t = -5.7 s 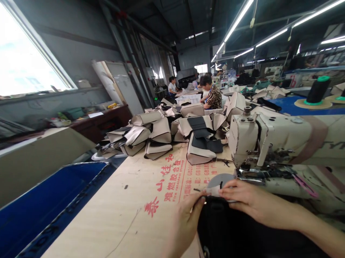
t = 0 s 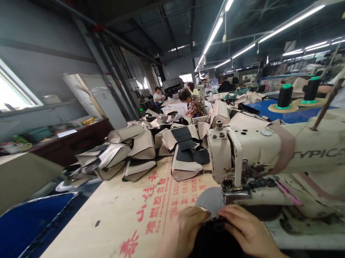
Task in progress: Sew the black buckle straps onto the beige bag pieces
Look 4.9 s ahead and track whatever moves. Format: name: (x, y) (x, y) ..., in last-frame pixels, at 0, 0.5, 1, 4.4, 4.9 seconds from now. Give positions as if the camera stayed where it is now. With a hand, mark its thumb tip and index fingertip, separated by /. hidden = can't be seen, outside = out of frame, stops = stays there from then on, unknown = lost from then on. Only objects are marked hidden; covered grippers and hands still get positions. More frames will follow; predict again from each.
beige bag with black flap and strap: (215, 239) (215, 234) (216, 231) (201, 226) (204, 219)
left hand: (205, 222)/(215, 218) (208, 217)/(213, 212) (207, 216)/(218, 216) (231, 188)/(216, 197) (221, 186)/(217, 200)
right hand: (227, 226)/(218, 217) (222, 223)/(219, 224) (224, 218)/(220, 216) (229, 195)/(220, 198) (230, 192)/(223, 195)

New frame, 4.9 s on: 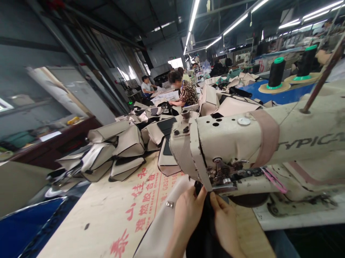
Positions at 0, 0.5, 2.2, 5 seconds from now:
beige bag with black flap and strap: (183, 226) (181, 229) (182, 235) (185, 212)
left hand: (203, 186)/(200, 200) (204, 186)/(201, 200) (203, 186)/(199, 202) (199, 191)/(199, 176)
right hand: (211, 193)/(206, 194) (211, 195)/(204, 196) (319, 206)/(316, 195) unknown

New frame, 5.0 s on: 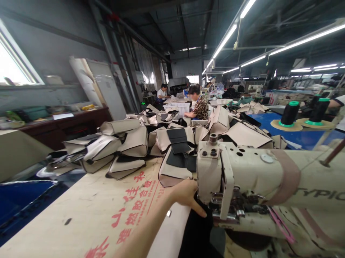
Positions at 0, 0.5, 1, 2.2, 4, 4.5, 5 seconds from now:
beige bag with black flap and strap: (186, 231) (177, 234) (138, 253) outside hidden hidden outside
left hand: (203, 211)/(205, 195) (193, 222)/(192, 210) outside outside unknown

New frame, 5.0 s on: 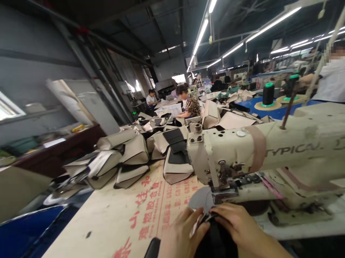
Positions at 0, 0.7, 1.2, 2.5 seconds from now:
beige bag with black flap and strap: (208, 242) (205, 245) (208, 247) (205, 256)
right hand: (216, 219)/(208, 215) (223, 238)/(211, 237) (222, 236)/(225, 245) (212, 220)/(214, 227)

